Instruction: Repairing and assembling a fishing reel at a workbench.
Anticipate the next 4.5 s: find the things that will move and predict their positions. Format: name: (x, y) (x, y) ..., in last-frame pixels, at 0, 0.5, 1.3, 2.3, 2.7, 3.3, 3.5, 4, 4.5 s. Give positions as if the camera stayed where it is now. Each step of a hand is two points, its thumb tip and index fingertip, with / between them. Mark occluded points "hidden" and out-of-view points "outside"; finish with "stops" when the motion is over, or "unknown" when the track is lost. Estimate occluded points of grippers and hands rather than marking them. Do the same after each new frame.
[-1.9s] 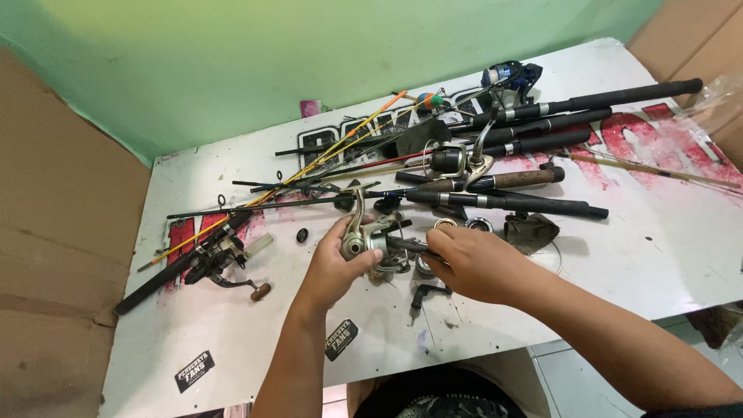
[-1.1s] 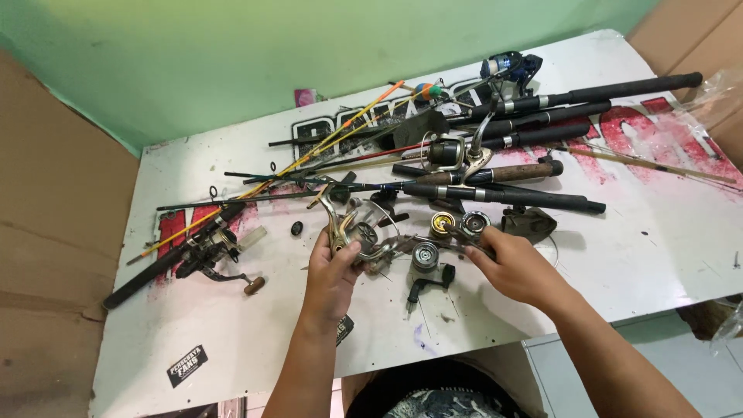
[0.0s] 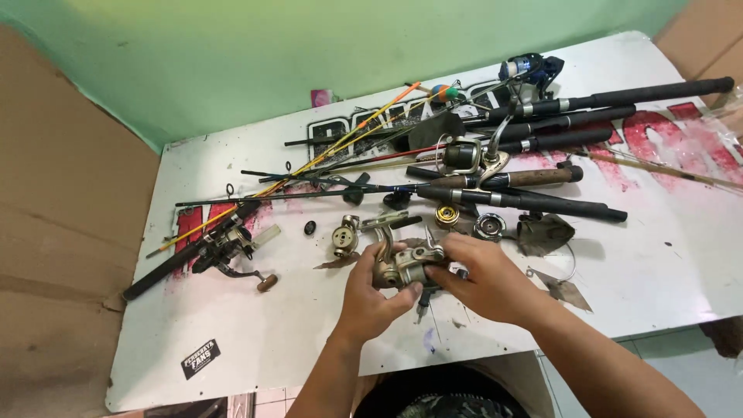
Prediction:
silver spinning reel body: (405, 266) (397, 268) (400, 268) (402, 271) (406, 268) (399, 268) (399, 267) (396, 262) (389, 253)
left hand: (420, 289)/(402, 247) (408, 289)/(398, 246) (414, 292)/(396, 247) (410, 292)/(407, 251) (417, 294)/(406, 250) (411, 287)/(404, 246) (410, 285)/(402, 243) (408, 286)/(398, 241) (400, 265)/(383, 234)
right hand: (429, 273)/(441, 271) (430, 275)/(421, 261) (429, 279)/(431, 270) (435, 285)/(427, 272) (432, 276)/(438, 272) (428, 276)/(430, 267) (431, 275)/(425, 261) (443, 270)/(431, 227) (428, 282)/(429, 244)

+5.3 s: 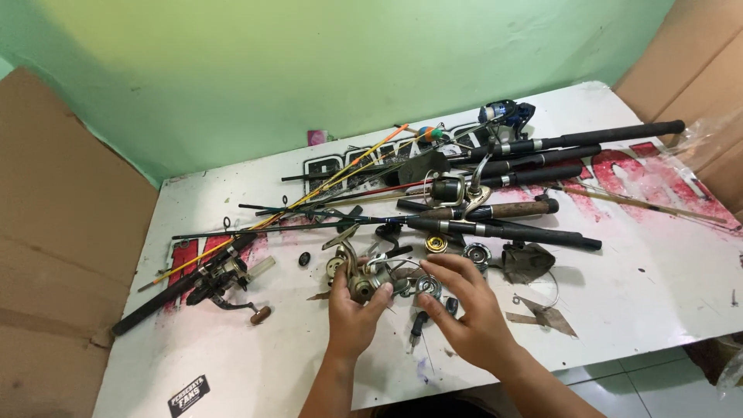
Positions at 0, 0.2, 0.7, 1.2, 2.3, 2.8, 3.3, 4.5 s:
silver spinning reel body: (374, 280) (376, 280) (377, 279) (380, 281) (378, 279) (381, 284) (400, 291) (399, 271)
left hand: (386, 290)/(369, 261) (387, 294)/(370, 262) (396, 288)/(374, 262) (394, 297)/(377, 267) (390, 292)/(374, 260) (393, 297)/(379, 265) (384, 298)/(399, 270) (398, 292)/(390, 268)
right hand: (419, 301)/(419, 267) (436, 287)/(443, 244) (421, 298)/(425, 258) (429, 279)/(430, 248) (443, 279)/(437, 260) (429, 294)/(425, 269) (418, 311)/(415, 277) (418, 293)/(427, 231)

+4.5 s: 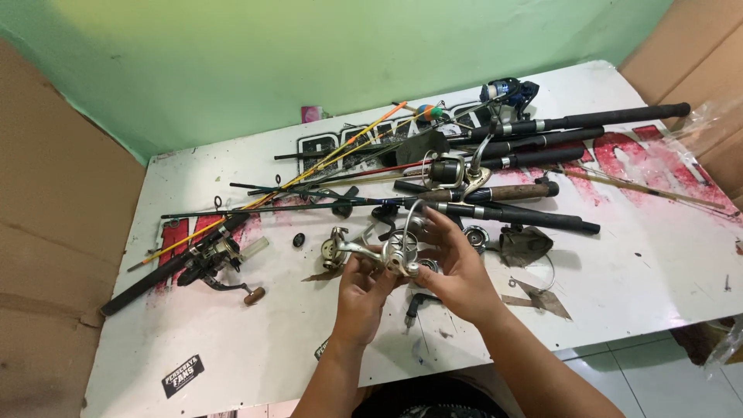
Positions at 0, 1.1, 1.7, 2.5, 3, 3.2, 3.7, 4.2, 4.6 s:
silver spinning reel body: (392, 251) (387, 270) (395, 257) (389, 283) (342, 295) (350, 296) (348, 298) (369, 301) (365, 305)
black and chrome spool: (475, 238) (475, 238) (475, 238) (475, 238) (475, 238) (461, 245) (455, 234) (419, 252) (412, 267)
left hand: (392, 272)/(384, 248) (379, 282)/(373, 254) (386, 272)/(376, 243) (389, 292)/(375, 266) (344, 309)/(324, 282) (353, 310)/(332, 281) (353, 315)/(331, 285) (386, 330)/(362, 293) (381, 328)/(359, 293)
right hand: (412, 273)/(422, 210) (408, 295)/(415, 243) (408, 282)/(418, 231) (414, 299)/(425, 254) (478, 273)/(481, 252) (454, 271)/(463, 244) (446, 265)/(460, 232) (399, 306)/(412, 259) (387, 314)/(396, 267)

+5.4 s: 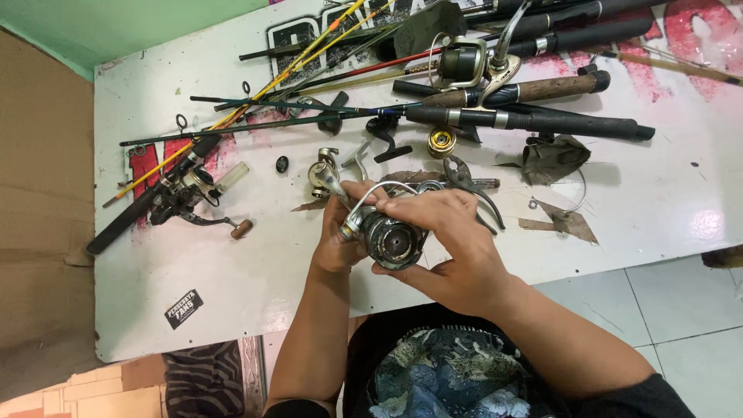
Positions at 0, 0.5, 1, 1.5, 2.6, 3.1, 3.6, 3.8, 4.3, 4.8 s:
silver spinning reel body: (365, 221) (367, 217) (348, 208) (356, 211) (364, 216) (359, 224) (357, 225) (355, 225) (355, 224) (360, 217)
black and chrome spool: (394, 240) (409, 230) (506, 154) (493, 155) stops
silver spool: (430, 188) (430, 188) (430, 188) (430, 188) (401, 220) (392, 238) (388, 244) (388, 245) (385, 248) (394, 233)
left hand: (374, 256)/(371, 203) (386, 244)/(373, 204) (353, 226)/(336, 194) (360, 229)/(344, 196) (383, 241)/(363, 207) (367, 251)/(361, 206) (353, 241)/(366, 197) (352, 238)/(362, 198) stops
right hand: (368, 269)/(385, 205) (382, 256)/(401, 193) (486, 168)/(515, 131) (439, 197)/(450, 159) (386, 235)/(402, 186) (369, 261)/(384, 207) (372, 258)/(374, 215) (374, 256)/(373, 217) (367, 261)/(372, 220) (377, 249)/(385, 201)

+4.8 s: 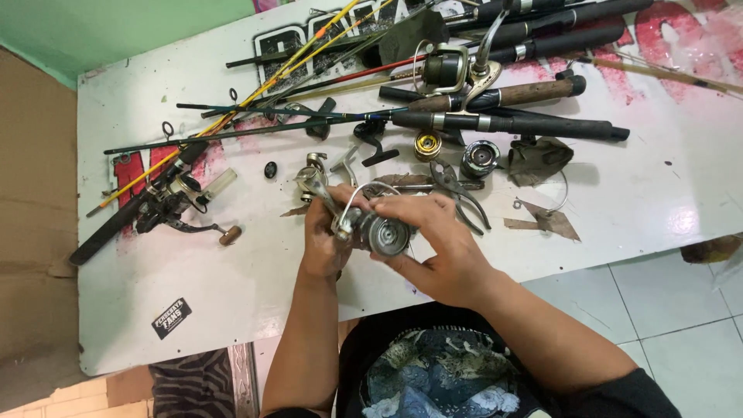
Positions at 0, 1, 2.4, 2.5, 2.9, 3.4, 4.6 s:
silver spinning reel body: (353, 221) (368, 212) (356, 223) (356, 223) (355, 228) (361, 219) (283, 205)
silver spool: (387, 235) (418, 190) (389, 239) (389, 240) (383, 251) (400, 231) (420, 203)
left hand: (346, 237)/(355, 205) (395, 228)/(364, 190) (362, 264)/(368, 192) (363, 265)/(367, 194) (361, 268)/(369, 199) (374, 257)/(367, 193) (283, 215)/(266, 194)
right hand: (370, 251)/(377, 204) (403, 211)/(413, 166) (353, 264)/(385, 206) (353, 261)/(382, 206) (350, 270)/(379, 215) (376, 256)/(394, 204) (414, 219)/(409, 181)

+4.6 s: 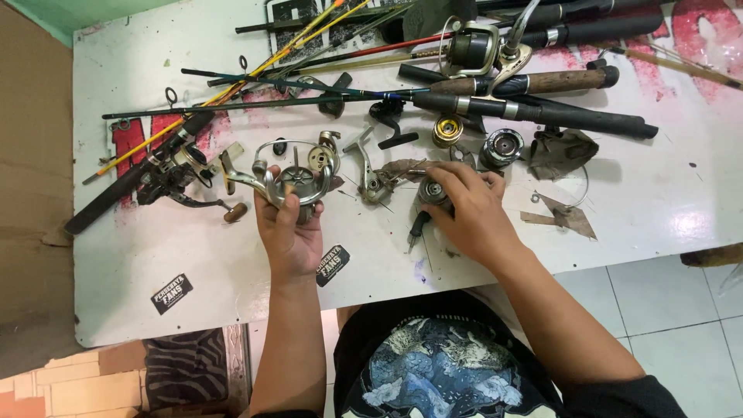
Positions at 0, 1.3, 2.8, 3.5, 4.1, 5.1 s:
silver spinning reel body: (290, 186) (406, 191) (391, 178) (381, 170) (377, 174) (385, 175)
left hand: (290, 196)/(273, 173) (402, 221)/(387, 173) (391, 201)/(369, 171) (379, 196)/(359, 169) (373, 198)/(350, 171) (383, 208)/(359, 173)
right hand: (426, 208)/(425, 168) (423, 217)/(413, 169) (441, 157)/(421, 99) (422, 188)/(433, 119) (447, 198)/(440, 141) (417, 191)/(435, 122)

